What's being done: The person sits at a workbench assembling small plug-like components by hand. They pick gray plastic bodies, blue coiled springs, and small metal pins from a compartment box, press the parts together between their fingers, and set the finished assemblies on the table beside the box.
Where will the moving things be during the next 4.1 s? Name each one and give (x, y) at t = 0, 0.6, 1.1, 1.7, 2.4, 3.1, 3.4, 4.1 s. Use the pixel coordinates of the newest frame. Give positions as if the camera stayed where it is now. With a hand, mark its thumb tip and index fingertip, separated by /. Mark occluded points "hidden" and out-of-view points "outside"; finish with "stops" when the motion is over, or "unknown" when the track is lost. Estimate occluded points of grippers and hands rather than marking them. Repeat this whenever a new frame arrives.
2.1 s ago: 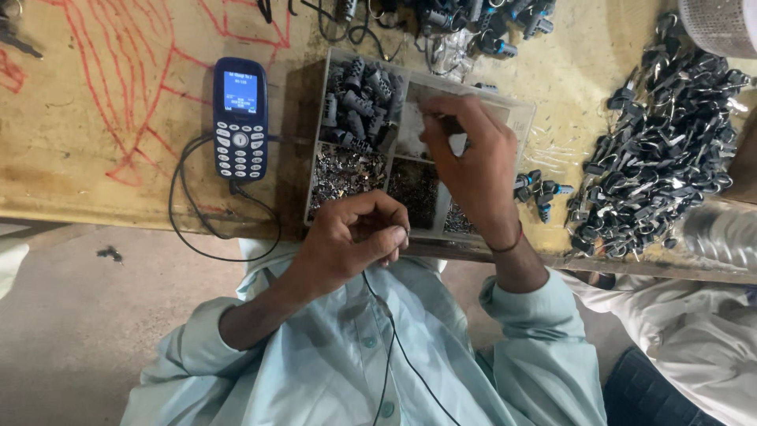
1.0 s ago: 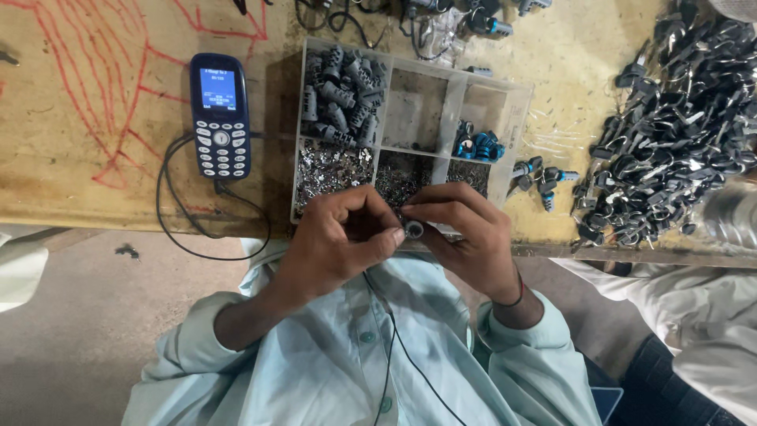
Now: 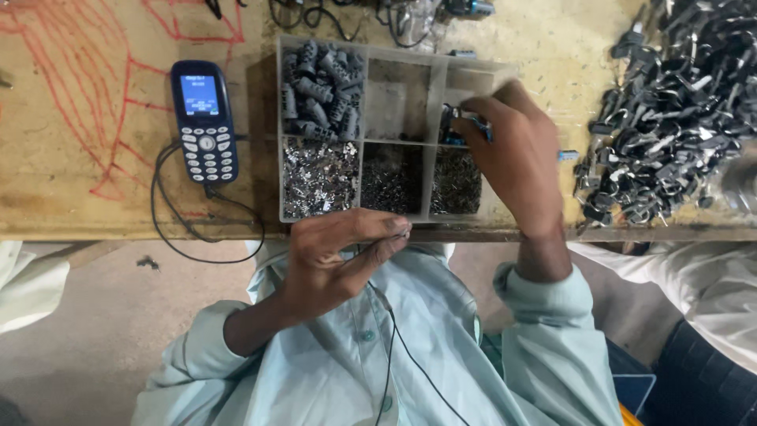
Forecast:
gray slotted lock cylinder body: (400, 233) (421, 220) (411, 233) (407, 257) hidden hidden hidden hidden
blue cylinder cap: (468, 122) (443, 223) (419, 231) (420, 261) hidden hidden hidden hidden
bunch of black keys with lock cylinders: (565, 156) (565, 156) (565, 156) (549, 158) (515, 203) (469, 264) hidden hidden
left hand: (397, 242)/(399, 229) (392, 244)/(414, 228) (402, 250)/(399, 246) (413, 269)/(425, 245) (401, 249)/(421, 228) (402, 268)/(405, 256) (403, 282)/(420, 256) (329, 193)/(324, 188)
right hand: (464, 125)/(468, 111) (449, 238)/(442, 214) (430, 233)/(439, 225) (515, 202)/(506, 187) (461, 252)/(436, 229) (468, 282)/(420, 235) (429, 304)/(410, 228) (413, 215)/(407, 199)

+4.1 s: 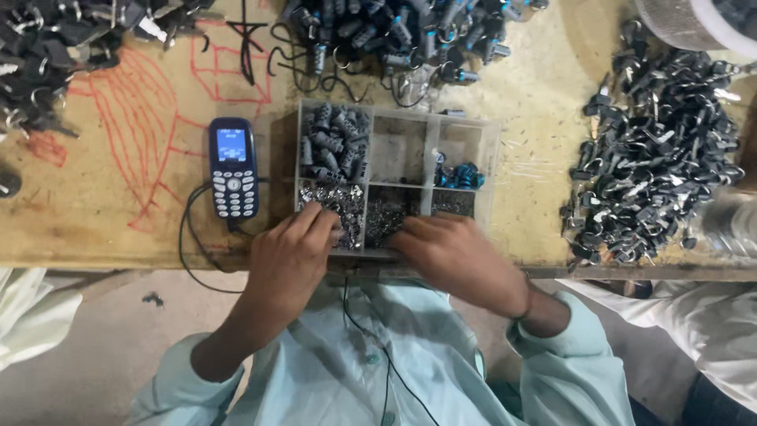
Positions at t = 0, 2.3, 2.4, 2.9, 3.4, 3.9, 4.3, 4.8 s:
left hand: (336, 232)/(331, 227) (346, 234)/(347, 220) (350, 239)/(348, 222) (373, 240)/(376, 231) (390, 241)/(396, 230) (387, 246)/(391, 234) (385, 246)/(390, 239) (386, 265)/(395, 247)
right hand: (411, 253)/(406, 238) outside (461, 146)/(435, 136) (396, 235)/(401, 222) (407, 230)/(395, 232) (409, 235)/(408, 234) (402, 245)/(403, 236) (411, 256)/(412, 236)

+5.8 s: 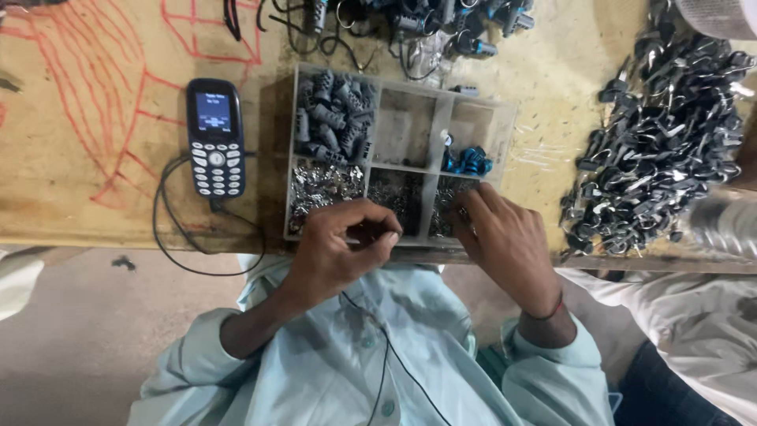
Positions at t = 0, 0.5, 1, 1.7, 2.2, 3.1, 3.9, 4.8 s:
gray slotted lock cylinder body: hidden hidden hidden hidden hidden hidden (385, 176) (393, 239)
left hand: (394, 236)/(394, 228) (395, 243)/(393, 234) (412, 249)/(414, 239) (403, 243)/(403, 238) (400, 249)/(399, 241) (408, 252)/(410, 245) (371, 234)/(377, 229) (390, 246)/(383, 242)
right hand: (449, 220)/(459, 209) (445, 219)/(449, 205) (444, 246)/(447, 239) (432, 222)/(441, 211) (466, 212)/(469, 207) (424, 248)/(434, 243) (380, 187)/(398, 162) (420, 248)/(401, 232)

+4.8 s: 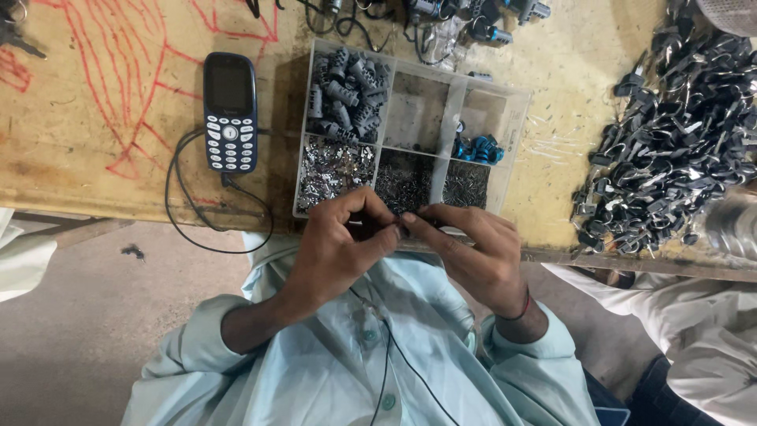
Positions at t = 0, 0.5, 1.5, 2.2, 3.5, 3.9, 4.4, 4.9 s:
gray slotted lock cylinder body: (402, 227) (405, 231) (419, 237) (399, 238) (408, 236) (541, 144) stops
blue cylinder cap: hidden hidden (423, 244) (407, 239) hidden (545, 155) stops
pair of black keys on a ring: hidden hidden hidden hidden (445, 243) (547, 179) stops
left hand: (399, 233)/(392, 229) (399, 235)/(406, 223) (403, 260)/(416, 246) (400, 242)/(416, 226) (420, 253)/(427, 206) (343, 204)/(336, 199) (343, 202)/(340, 189) (341, 193)/(341, 184)
right hand: (429, 237)/(411, 218) (474, 126)/(473, 114) (438, 241)/(429, 233) (594, 135)/(593, 127) (449, 253)/(451, 207) (498, 190)/(496, 176) (394, 202)/(394, 188) (406, 194)/(406, 180)

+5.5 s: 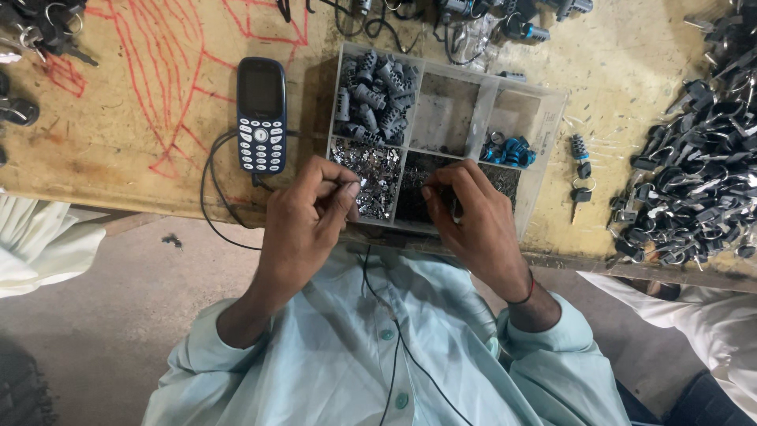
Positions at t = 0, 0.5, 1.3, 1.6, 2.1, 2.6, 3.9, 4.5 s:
left hand: (354, 186)/(346, 183) (352, 190)/(344, 190) (407, 227)/(413, 214) (413, 237)/(413, 221) (421, 261)/(442, 233) (444, 251)/(447, 234) (440, 244)/(438, 234) (445, 259)/(442, 254)
right hand: (428, 194)/(434, 179) (427, 194)/(433, 180) (439, 227)/(439, 221) (430, 227)/(435, 218) (446, 234)/(453, 224) (466, 244)/(477, 238) (475, 237)/(477, 232) (451, 257)/(454, 248)

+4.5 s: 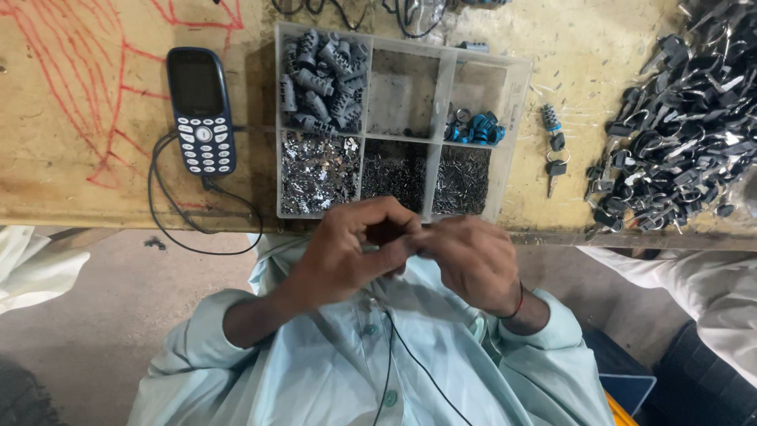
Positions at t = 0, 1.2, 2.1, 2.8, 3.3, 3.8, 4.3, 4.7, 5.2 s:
gray slotted lock cylinder body: (549, 116) (549, 116) (549, 116) (549, 116) (549, 116) (549, 116) (549, 116) (396, 178) (424, 201)
blue cylinder cap: (554, 128) (554, 128) (554, 128) (554, 128) (554, 128) (554, 128) (554, 128) (409, 186) hidden
pair of black keys on a ring: (557, 156) (557, 156) (557, 156) (557, 156) (557, 156) (557, 156) (573, 171) (443, 205) (432, 217)
gray slotted lock cylinder body: hidden (415, 211) (408, 227) (411, 222) (422, 217) (412, 228) (406, 227) (397, 220) (396, 213)
blue cylinder cap: hidden hidden hidden (486, 129) (435, 223) (420, 234) (419, 228) (409, 224) (409, 215)
left hand: (417, 245)/(415, 239) (398, 225)/(391, 223) (410, 238)/(412, 222) (408, 226)/(408, 215) (404, 238)/(417, 220) (409, 241)/(422, 212) (410, 233)/(417, 208) (401, 226)/(407, 203) (393, 218)/(410, 202)
right hand: (426, 241)/(427, 232) (422, 211)/(417, 194) (479, 147)/(470, 137) (502, 128)/(508, 117) (453, 222)/(439, 206) (418, 233)/(425, 205) (550, 172)/(581, 164) (434, 217)/(485, 203) (422, 247)/(426, 172)

